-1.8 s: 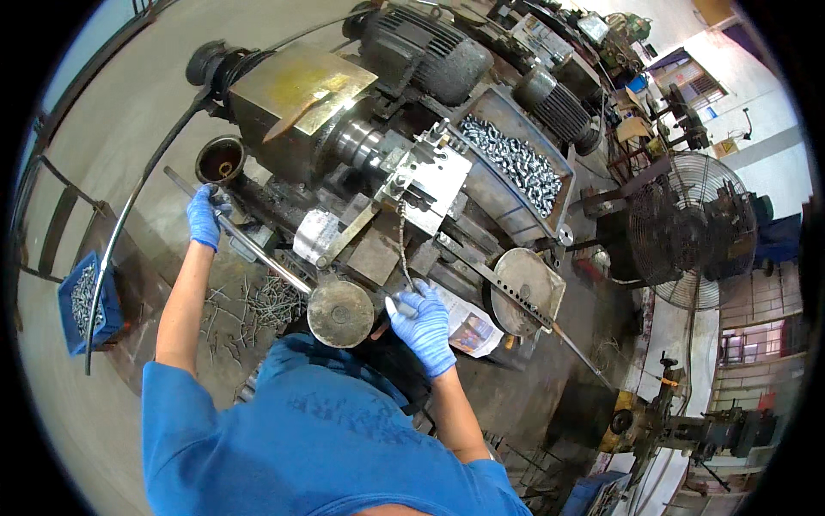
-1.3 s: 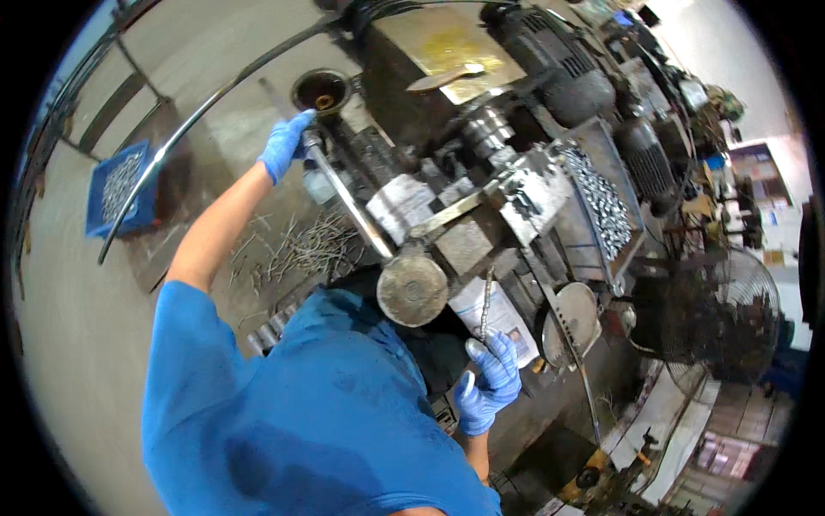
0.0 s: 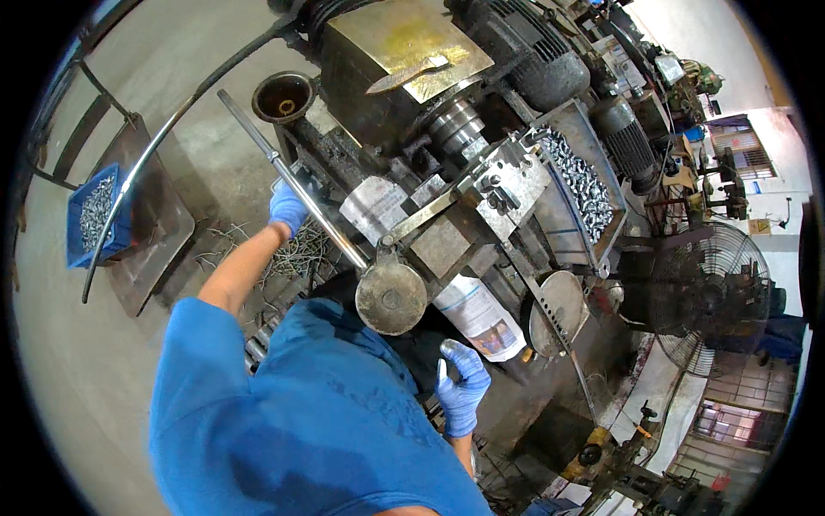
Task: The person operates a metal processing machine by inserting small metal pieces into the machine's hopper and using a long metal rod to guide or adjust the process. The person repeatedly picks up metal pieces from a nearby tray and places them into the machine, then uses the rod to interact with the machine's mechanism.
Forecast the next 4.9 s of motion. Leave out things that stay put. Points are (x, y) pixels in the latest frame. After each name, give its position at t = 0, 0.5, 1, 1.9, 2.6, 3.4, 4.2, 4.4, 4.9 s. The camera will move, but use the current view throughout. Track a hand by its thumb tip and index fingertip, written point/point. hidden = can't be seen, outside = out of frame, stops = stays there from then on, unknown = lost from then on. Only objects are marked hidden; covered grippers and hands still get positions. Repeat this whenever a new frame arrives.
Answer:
long curved metal clamp lever: (165, 132) (165, 132) (173, 124) (227, 101) (238, 83) (246, 67) (223, 77) (205, 142) (205, 142)
small shiny metal workpiece: hidden hidden hidden hidden hidden (451, 454) (532, 372) (504, 311) (475, 269)
left hand: (311, 186)/(299, 186) (284, 202)/(281, 193) (160, 105)/(158, 95) (225, 119)/(216, 124) (220, 113)/(211, 119) (225, 102)/(220, 119) (211, 104)/(213, 78) (346, 173)/(352, 152) (464, 273)/(443, 262)
right hand: (440, 363)/(448, 348) (473, 348)/(482, 336) (458, 171)/(479, 162) (442, 150)/(470, 163) (523, 275)/(538, 267) (446, 449)/(451, 462) (509, 369)/(510, 366) (451, 335)/(478, 317) (423, 310)/(449, 281)

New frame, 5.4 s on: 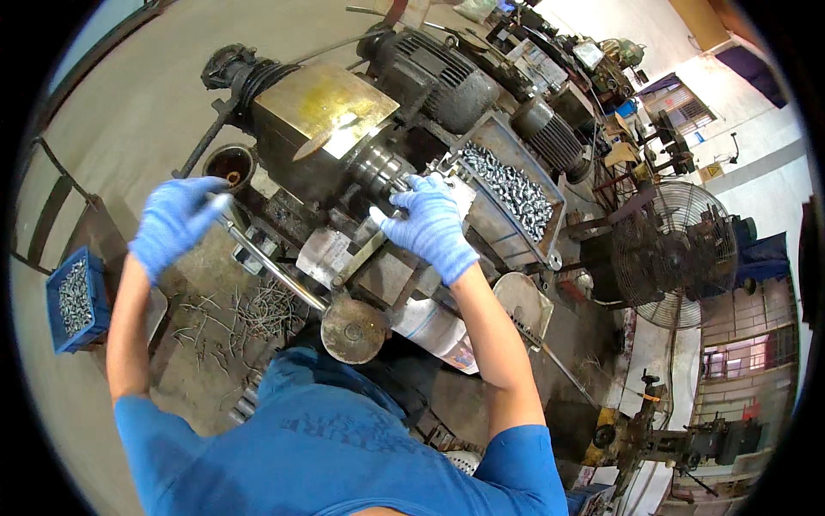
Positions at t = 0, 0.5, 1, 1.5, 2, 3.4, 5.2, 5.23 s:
chrome feed lever on round hub: (255, 252) (255, 252) (255, 252) (255, 252) (255, 252) (255, 252) (238, 249) (238, 249)
long curved metal clamp lever: (188, 168) (158, 230) (154, 239) (131, 177) (131, 207) stops
thin metal feed rod on large disc: (570, 375) (570, 375) (570, 375) (570, 375) (570, 375) (570, 375) (520, 417) (520, 417)
left hand: (224, 201)/(220, 185) (159, 254)/(143, 241) (147, 282)/(136, 274) (101, 217)/(101, 210) (323, 148)/(315, 119) (199, 163)/(200, 147) (204, 186)/(206, 192) (204, 187)/(206, 192)
right hand: (377, 217)/(399, 202) (373, 202)/(389, 200) (361, 200)/(395, 207) (361, 198)/(394, 208) (455, 298)/(466, 300) (490, 353)/(494, 352) (520, 456)/(519, 470) (519, 456)/(518, 470)

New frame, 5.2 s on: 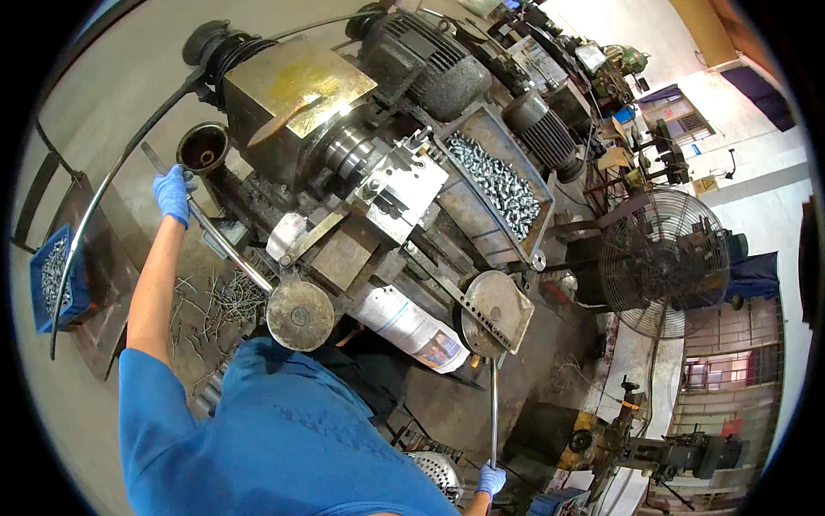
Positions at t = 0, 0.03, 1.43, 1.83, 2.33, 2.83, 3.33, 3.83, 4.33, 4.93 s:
right hand: (491, 460)/(489, 474) (490, 460)/(488, 474) (481, 463)/(481, 477) (480, 464)/(480, 479) (479, 464)/(478, 480) (476, 466)/(476, 480) (475, 466)/(474, 481) (472, 468)/(472, 482) stops

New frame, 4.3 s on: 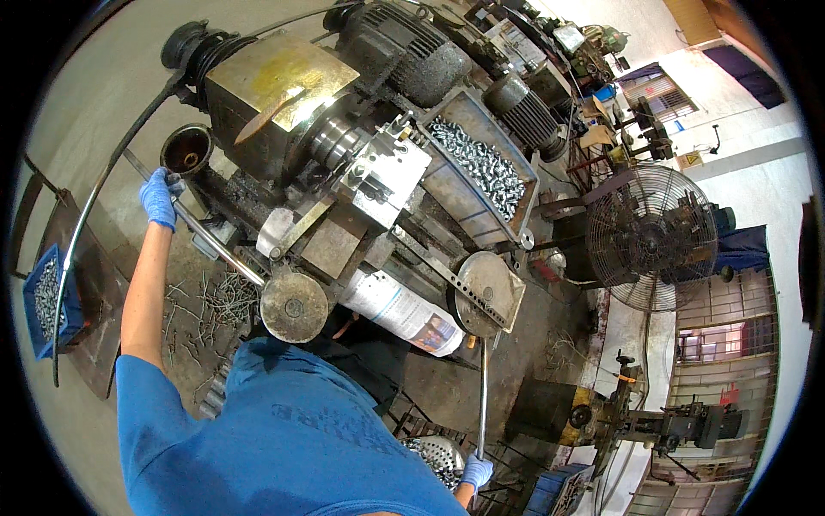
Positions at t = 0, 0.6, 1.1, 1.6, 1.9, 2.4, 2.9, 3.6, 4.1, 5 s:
long curved metal clamp lever: (93, 197) (93, 197) (93, 197) (93, 197) (93, 197) (93, 197) (93, 197) (84, 221) (124, 206) (108, 227)
thin metal feed rod on large disc: (483, 406) (482, 408) (496, 401) (555, 347) (546, 349) stops
left hand: (162, 167)/(168, 169) (162, 168)/(167, 168) (160, 169)/(166, 172) (160, 179)/(170, 185) (208, 226)/(198, 220) (211, 239)/(205, 239) (181, 263)/(177, 255) (87, 186)/(81, 178) (127, 232)/(109, 227) (272, 130)/(267, 94)
right hand: (474, 450)/(477, 464) (473, 451)/(474, 465) (489, 393)/(498, 397) (518, 333)/(545, 330) (474, 368)/(485, 369) (469, 290)/(470, 286) (355, 164)/(364, 156) (323, 170)/(349, 172) (317, 166)/(352, 168) (451, 252)/(468, 242)

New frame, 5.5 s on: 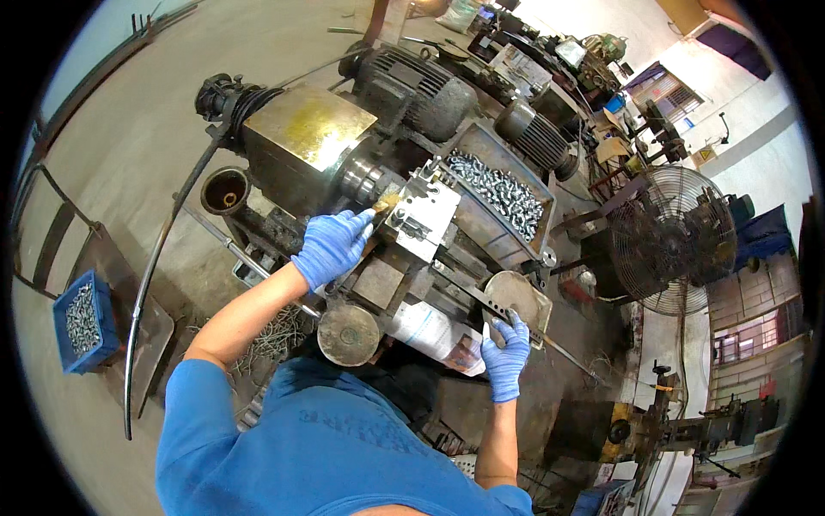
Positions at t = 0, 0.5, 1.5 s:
wooden-handled oil brush: (375, 212) (323, 153) (331, 137)
left hand: (366, 230)/(370, 214) (322, 174)/(324, 152) (298, 226)/(299, 210)
right hand: (486, 329)/(498, 323) (492, 353)/(503, 345) (454, 465)/(453, 474)

